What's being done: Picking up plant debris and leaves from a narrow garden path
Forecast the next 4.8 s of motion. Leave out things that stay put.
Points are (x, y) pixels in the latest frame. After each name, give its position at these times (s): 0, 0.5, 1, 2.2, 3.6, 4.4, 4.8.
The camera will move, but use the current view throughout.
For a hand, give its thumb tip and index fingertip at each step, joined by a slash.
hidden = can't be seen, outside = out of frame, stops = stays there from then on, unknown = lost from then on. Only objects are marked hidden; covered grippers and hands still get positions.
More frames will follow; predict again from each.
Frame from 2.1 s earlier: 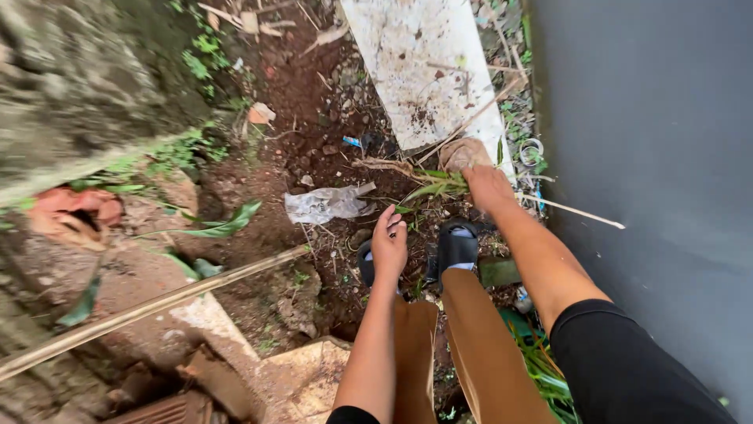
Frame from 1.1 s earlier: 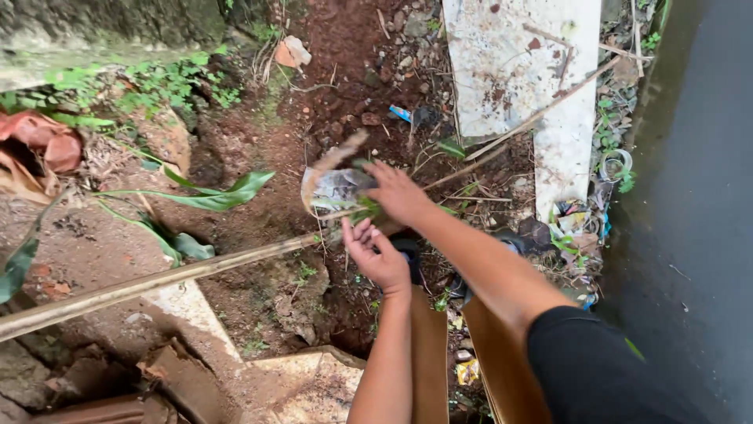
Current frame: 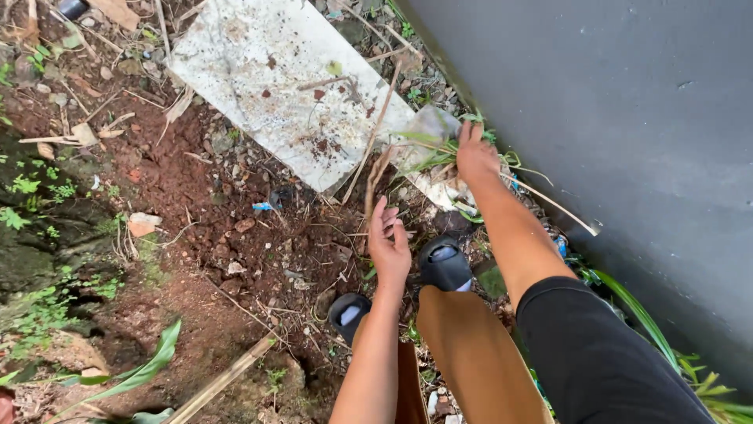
bundle of green and dry leaves with plastic scrap: (433, 151) (423, 184) (521, 231) hidden hidden hidden hidden
left hand: (396, 221)/(383, 198) (392, 241)/(376, 214) outside/(297, 421) unknown
right hand: (468, 160)/(467, 126) (449, 212)/(448, 211) (537, 274)/(545, 284) unknown

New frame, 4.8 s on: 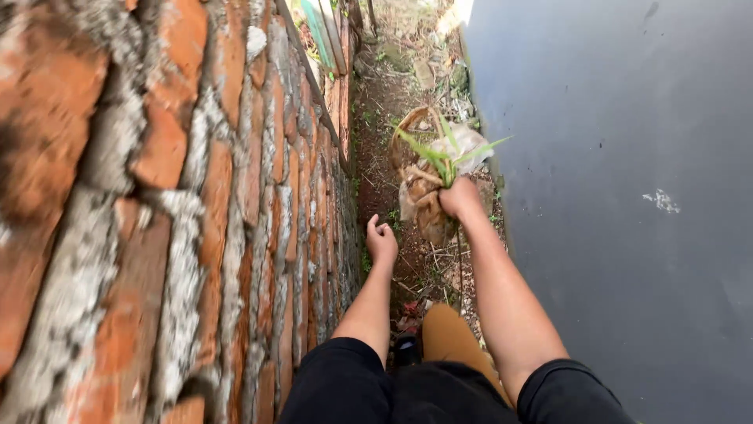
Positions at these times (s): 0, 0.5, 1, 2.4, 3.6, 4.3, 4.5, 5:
bundle of green and dry leaves with plastic scrap: (435, 174) (490, 113) (500, 82) outside outside outside hidden hidden
left hand: (384, 228)/(377, 215) (391, 138)/(383, 125) (404, 68)/(395, 57) outside outside (360, 24)/(348, 38) (385, 66)/(377, 82) (443, 141)/(439, 157)
right hand: (437, 199)/(444, 201) (494, 115)/(498, 120) (510, 72)/(512, 80) outside outside outside/(356, 11) (385, 16)/(372, 33) (412, 84)/(400, 103)

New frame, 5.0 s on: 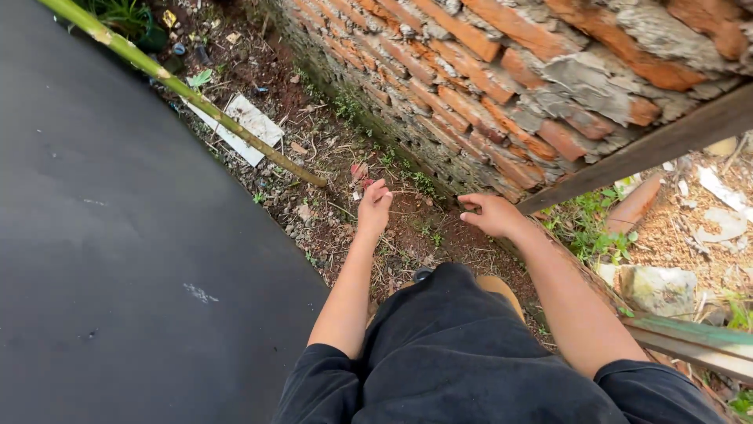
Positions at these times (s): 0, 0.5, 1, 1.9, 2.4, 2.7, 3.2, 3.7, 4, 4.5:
left hand: (389, 194)/(383, 181) (334, 199)/(327, 190) (331, 137)/(324, 131) (339, 155)/(336, 153) (347, 161)/(345, 159) stops
right hand: (461, 216)/(459, 199) (419, 181)/(415, 171) (381, 139)/(380, 137) (390, 159)/(391, 159) (387, 147)/(395, 155) (397, 151)/(392, 154) (370, 131)/(370, 139) (372, 129)/(368, 132) (364, 131)/(361, 134) (370, 135)/(366, 137)

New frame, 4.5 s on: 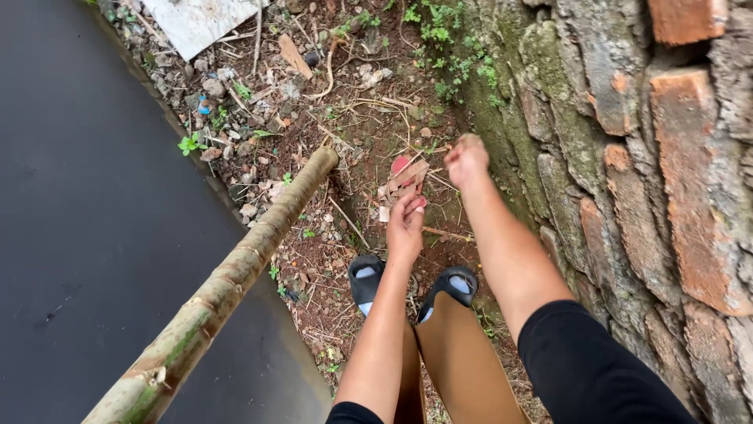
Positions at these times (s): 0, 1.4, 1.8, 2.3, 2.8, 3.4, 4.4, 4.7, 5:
small green weed sprig: hidden (498, 231) (497, 232) (493, 263) outside hidden outside outside hidden
left hand: (419, 209)/(412, 193) (445, 254)/(440, 236) (455, 263)/(450, 242) (441, 298)/(426, 269) outside unknown
right hand: (473, 136)/(463, 138) (477, 255)/(483, 243) (494, 233)/(497, 229) (473, 262)/(474, 250) outside unknown

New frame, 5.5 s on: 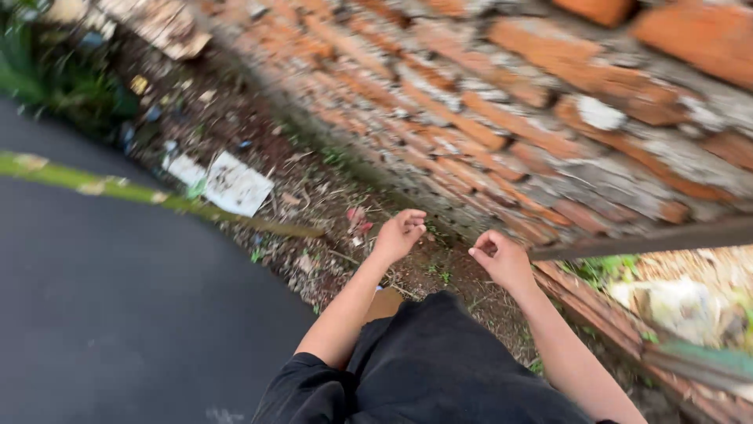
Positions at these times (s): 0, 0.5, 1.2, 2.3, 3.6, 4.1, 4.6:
left hand: (422, 230)/(423, 215) (290, 205)/(286, 192) (235, 194)/(220, 183) (191, 112)/(182, 116) (102, 80)/(97, 79) (64, 53)/(62, 54) (48, 23)/(50, 26)
right hand: (472, 254)/(476, 247) (346, 203)/(348, 199) (238, 150)/(241, 156) (199, 81)/(199, 81) (154, 53)/(157, 54) (129, 28)/(133, 31) (123, 6)/(127, 7)

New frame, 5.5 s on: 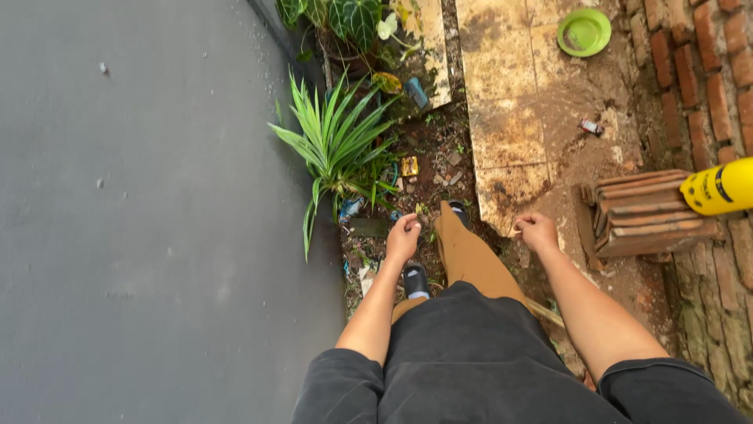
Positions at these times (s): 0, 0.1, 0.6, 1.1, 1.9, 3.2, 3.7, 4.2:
yellow withered leaf: (386, 82) (386, 82) (386, 82) (386, 82) (386, 82) (417, 74) (419, 111) (428, 55)
left hand: (418, 227)/(415, 218) (418, 212)/(414, 204) (433, 124)/(428, 119) (409, 83)/(404, 80) (369, 77)/(364, 75) (372, 62)/(369, 71) (405, 87)/(402, 94) (420, 40)/(412, 47)
right hand: (516, 220)/(517, 219) (514, 210)/(515, 207) (516, 118)/(516, 119) (458, 63)/(456, 65) (390, 70)/(387, 74) (402, 58)/(404, 58) (418, 94)/(416, 96) (430, 57)/(428, 59)

